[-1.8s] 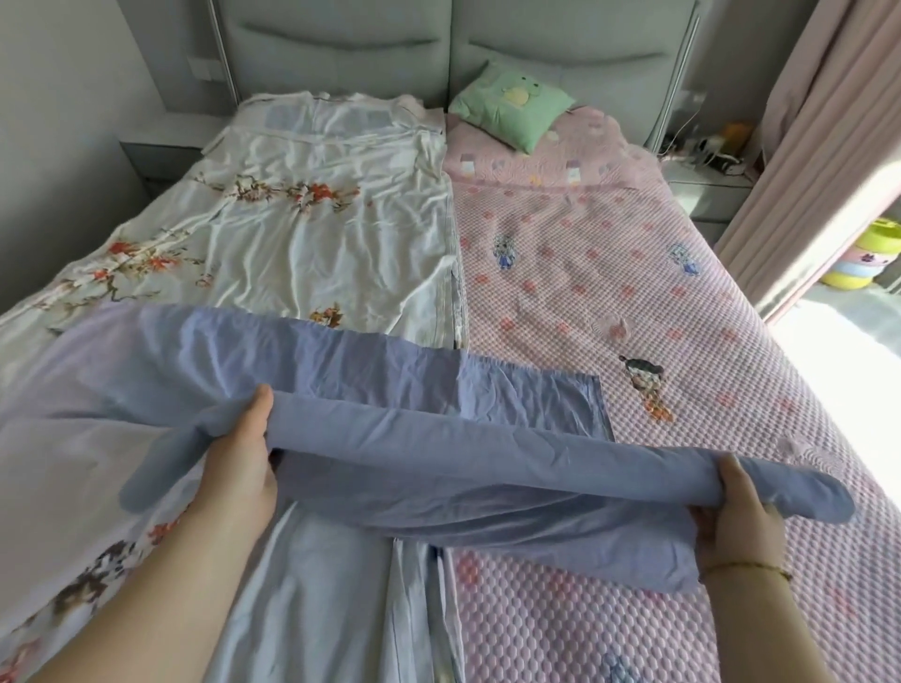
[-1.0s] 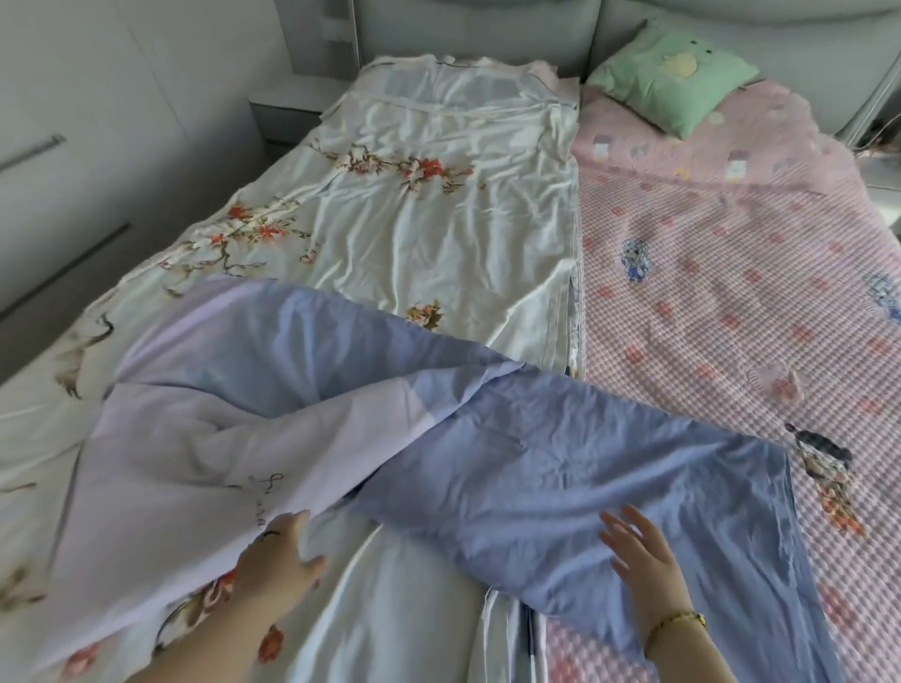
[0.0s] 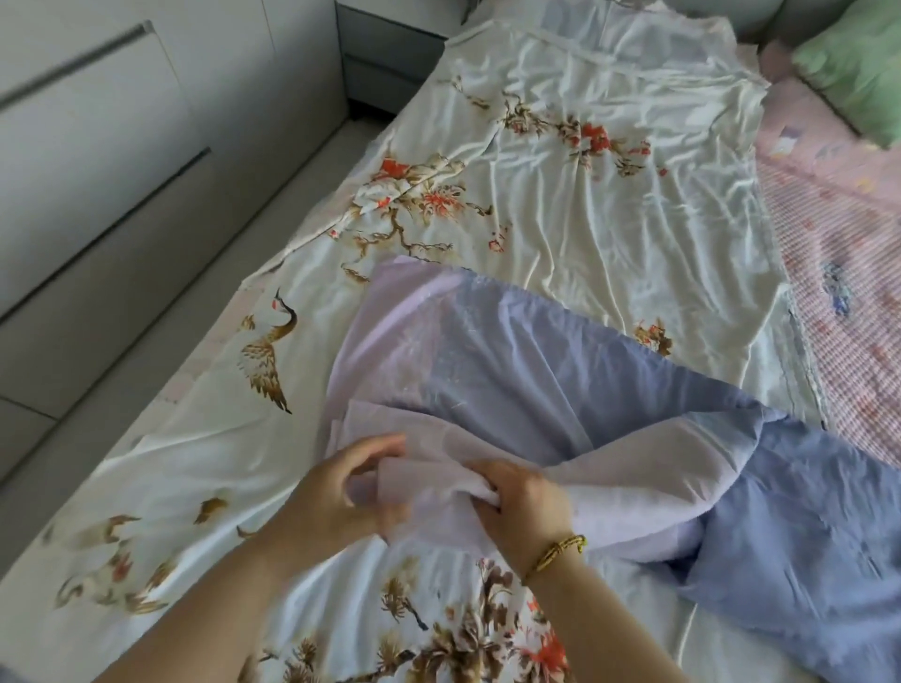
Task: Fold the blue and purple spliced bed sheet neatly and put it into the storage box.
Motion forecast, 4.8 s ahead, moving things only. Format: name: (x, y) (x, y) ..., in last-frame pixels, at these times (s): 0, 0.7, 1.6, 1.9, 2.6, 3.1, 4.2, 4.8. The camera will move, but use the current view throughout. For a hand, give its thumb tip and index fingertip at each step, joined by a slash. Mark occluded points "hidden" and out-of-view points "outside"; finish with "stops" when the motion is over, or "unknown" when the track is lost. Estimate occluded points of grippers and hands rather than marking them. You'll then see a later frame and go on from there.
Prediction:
blue and purple bed sheet: (577, 437) (517, 416) (398, 406) (391, 408) (436, 407) (474, 453) (605, 489) (680, 519)
left hand: (418, 522)/(417, 444) (359, 432)/(373, 439) (243, 413)/(246, 431) (266, 412)/(235, 443) (275, 417)/(262, 415) (435, 405)/(418, 378) (607, 486)/(582, 456) (671, 485)/(644, 450)
right hand: (467, 487)/(455, 486) (530, 398)/(521, 403) (361, 305)/(378, 295) (357, 304)/(377, 304) (339, 407)/(355, 385) (519, 410)/(550, 398) (617, 564)/(622, 536) unknown

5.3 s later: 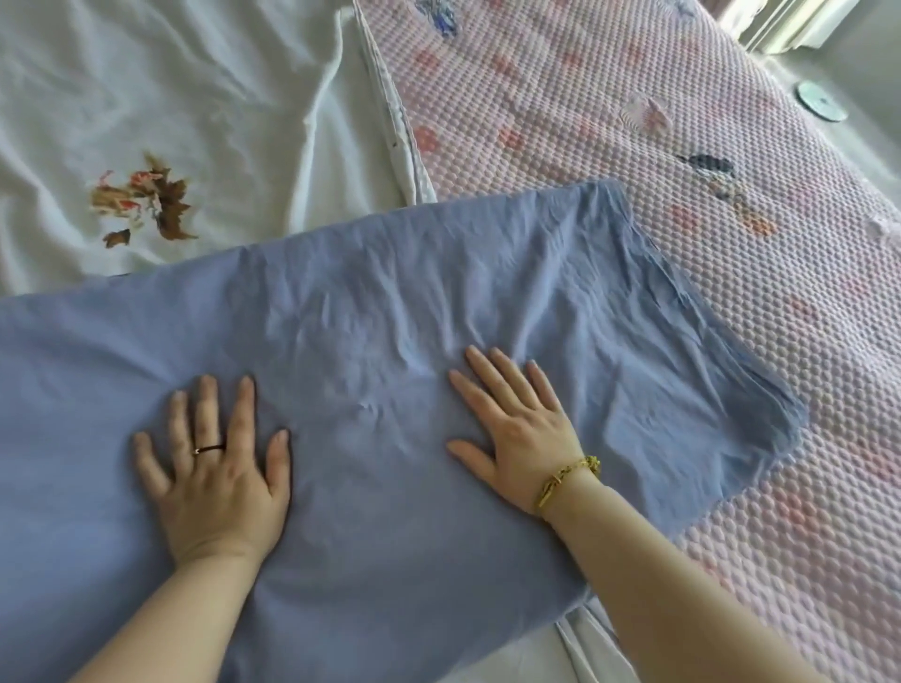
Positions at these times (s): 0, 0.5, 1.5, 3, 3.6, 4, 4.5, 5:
blue and purple bed sheet: (366, 430) (352, 429) outside hidden outside (476, 434) (475, 436) (451, 439)
left hand: (275, 428)/(234, 385) (275, 428)/(237, 378) outside unknown
right hand: (451, 429)/(461, 356) (323, 323)/(327, 269) outside unknown

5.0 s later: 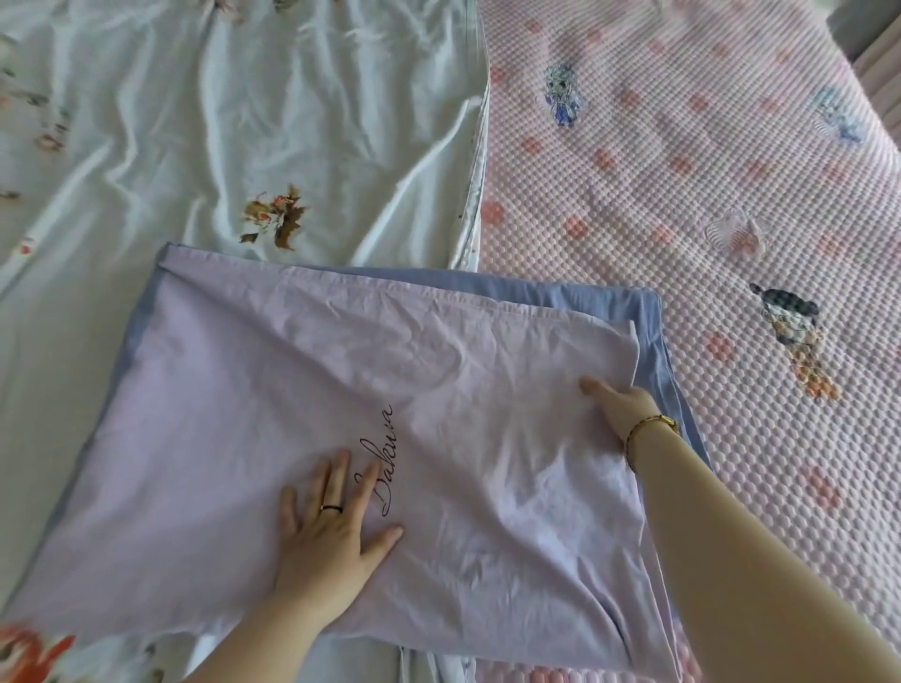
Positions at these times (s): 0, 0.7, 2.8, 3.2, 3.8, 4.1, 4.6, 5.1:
left hand: (392, 501)/(368, 499) (285, 467)/(242, 441) unknown

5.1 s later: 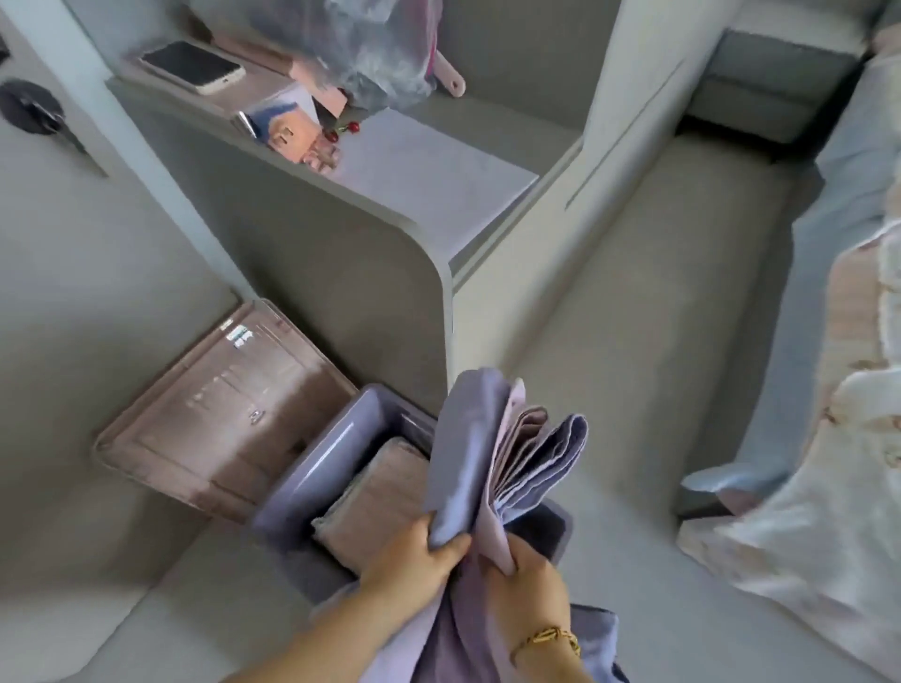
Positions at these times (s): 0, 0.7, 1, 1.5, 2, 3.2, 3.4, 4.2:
blue and purple bed sheet: (472, 535) (394, 598) (397, 551) (398, 537) (406, 542) (383, 521) (374, 534) (386, 549)
left hand: (478, 515)/(457, 509) (330, 494)/(325, 496) (355, 473)/(353, 473) (351, 461)/(351, 460) (356, 474)/(353, 450) unknown
right hand: (478, 541)/(472, 559) (493, 668)/outside (467, 585)/(461, 597) (489, 575)/(478, 588) (488, 588)/(506, 591) (463, 562)/(465, 556) (453, 567)/(465, 559) (397, 516)/(409, 498)

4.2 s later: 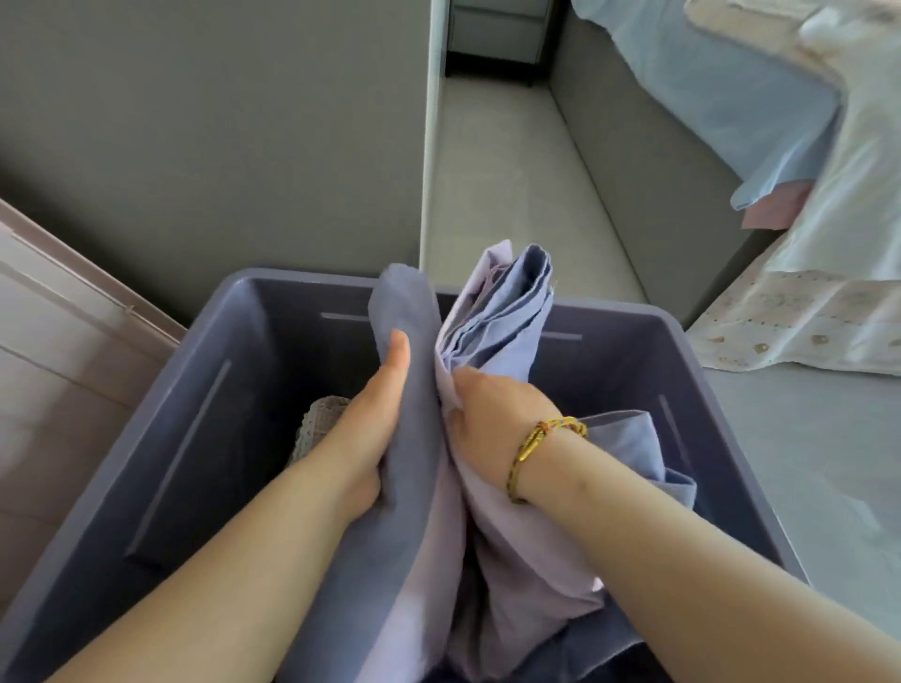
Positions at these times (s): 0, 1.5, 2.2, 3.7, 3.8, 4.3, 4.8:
blue and purple bed sheet: (450, 486) (456, 369) (389, 507) (414, 510) (418, 512) (412, 503) (420, 510)
left hand: (417, 324)/(449, 373) (330, 340)/(353, 341) (291, 460)/(285, 445) (383, 492)/(386, 414) (379, 510)/(385, 426) (381, 501)/(378, 432) (366, 494)/(366, 434)
right hand: (444, 395)/(441, 362) (566, 320)/(563, 296) (469, 422)/(477, 387) (455, 509)/(473, 428) (452, 525)/(468, 442) (442, 517)/(470, 445) (498, 485)/(492, 448)

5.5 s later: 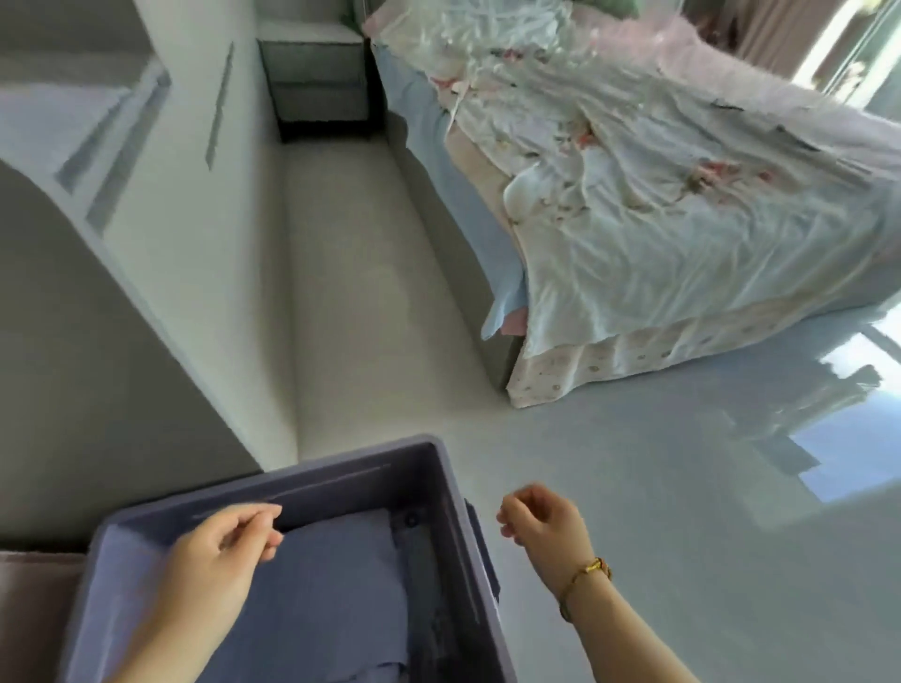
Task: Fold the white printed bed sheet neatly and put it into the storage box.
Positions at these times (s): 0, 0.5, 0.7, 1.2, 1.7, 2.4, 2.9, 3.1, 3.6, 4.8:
white floral printed bed sheet: (648, 183) (648, 183) (648, 183) (648, 183) (625, 137) (644, 87) (658, 59) (673, 38) outside outside
left hand: (266, 512)/(284, 517) (611, 414)/(644, 426) (593, 317)/(620, 320) (550, 215)/(533, 219) (527, 227)/(506, 233) (604, 174)/(607, 165) (609, 139)/(589, 118) (683, 167)/(701, 131) (715, 106)/(726, 105) (694, 25)/outside
right hand: (503, 508)/(499, 520) outside outside (677, 229)/(675, 214) (651, 238)/(645, 225) (588, 201)/(598, 195) (698, 211)/(696, 201) (722, 170)/(729, 155) (772, 157)/(794, 141) (768, 153)/(779, 141)

